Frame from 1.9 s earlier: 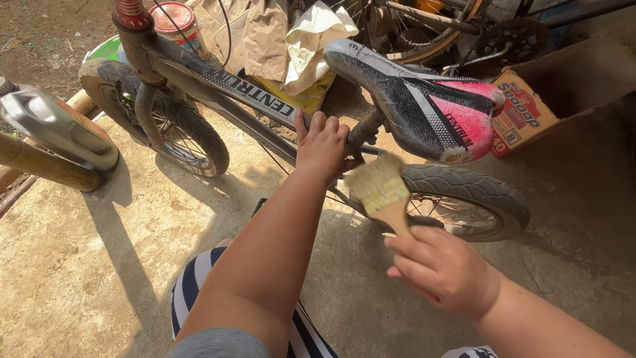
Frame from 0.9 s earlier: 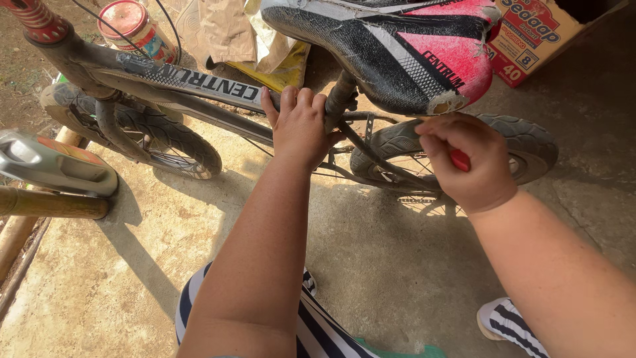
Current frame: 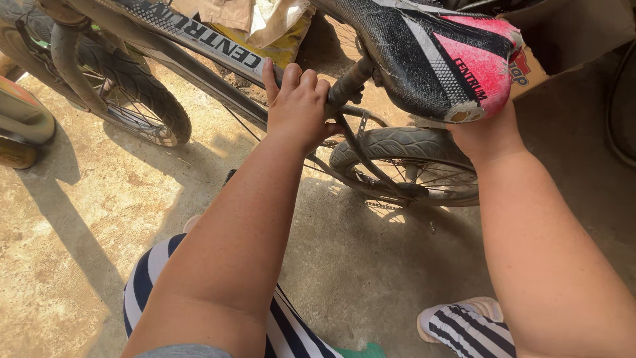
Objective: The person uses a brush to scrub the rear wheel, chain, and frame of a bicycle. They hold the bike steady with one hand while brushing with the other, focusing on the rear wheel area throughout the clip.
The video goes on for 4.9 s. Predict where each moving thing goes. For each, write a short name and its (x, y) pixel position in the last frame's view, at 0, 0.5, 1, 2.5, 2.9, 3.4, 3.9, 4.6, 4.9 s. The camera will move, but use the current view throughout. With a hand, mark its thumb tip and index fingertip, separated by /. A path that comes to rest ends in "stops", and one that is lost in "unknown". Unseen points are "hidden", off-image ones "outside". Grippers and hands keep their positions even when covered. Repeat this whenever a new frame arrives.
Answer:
wooden paintbrush with red handle tip: (433, 123) (403, 118) (383, 119) (358, 175) (459, 226) (491, 236) (460, 194) (465, 210) (498, 220)
left hand: (343, 134)/(322, 92) (341, 135)/(321, 92) (341, 132)/(322, 91) (351, 130)/(329, 85) (351, 132)/(328, 84) (350, 131)/(331, 79) (347, 127)/(331, 76) (350, 130)/(323, 82) (345, 131)/(327, 81)
right hand: (430, 90)/(435, 69) (409, 69)/(412, 65) (403, 125)/(397, 128) (369, 241)/(370, 236) (437, 263)/(440, 260) (463, 263)/(470, 261) (441, 240)/(449, 228) (444, 246)/(452, 243) (470, 246)/(479, 251)

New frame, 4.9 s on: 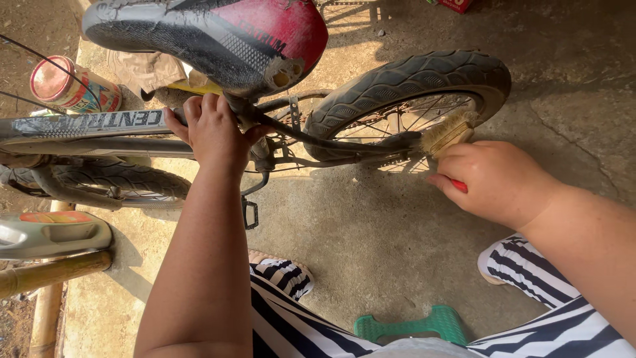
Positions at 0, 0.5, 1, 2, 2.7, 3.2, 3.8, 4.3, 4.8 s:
wooden paintbrush with red handle tip: (449, 140) (394, 134) (389, 128) (416, 120) (421, 110) (419, 122) (406, 110) (409, 117) (449, 127)
left hand: (274, 132)/(233, 100) (279, 128)/(233, 97) (278, 126)/(236, 92) (271, 117)/(237, 97) stops
right hand: (432, 182)/(447, 182) (389, 183)/(397, 170) (383, 160)/(386, 147) (425, 118)/(431, 118) (432, 102)/(435, 108) (427, 89)/(436, 100) (419, 106)/(416, 102) (413, 108)/(416, 106) (431, 133)/(443, 130)

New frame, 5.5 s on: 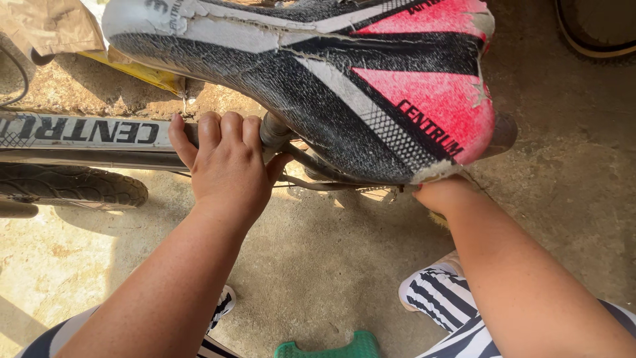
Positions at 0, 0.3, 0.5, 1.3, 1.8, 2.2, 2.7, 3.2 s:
wooden paintbrush with red handle tip: (438, 216) (432, 215) (429, 215) (444, 188) (444, 180) (434, 177) (435, 174) (436, 181)
right hand: (415, 191)/(421, 176) (412, 158)/(416, 145) (411, 170)/(414, 159) (448, 181)/(445, 176) (454, 171)/(453, 170) (434, 174)/(432, 173) (438, 170)/(440, 174) (438, 179)/(437, 178)

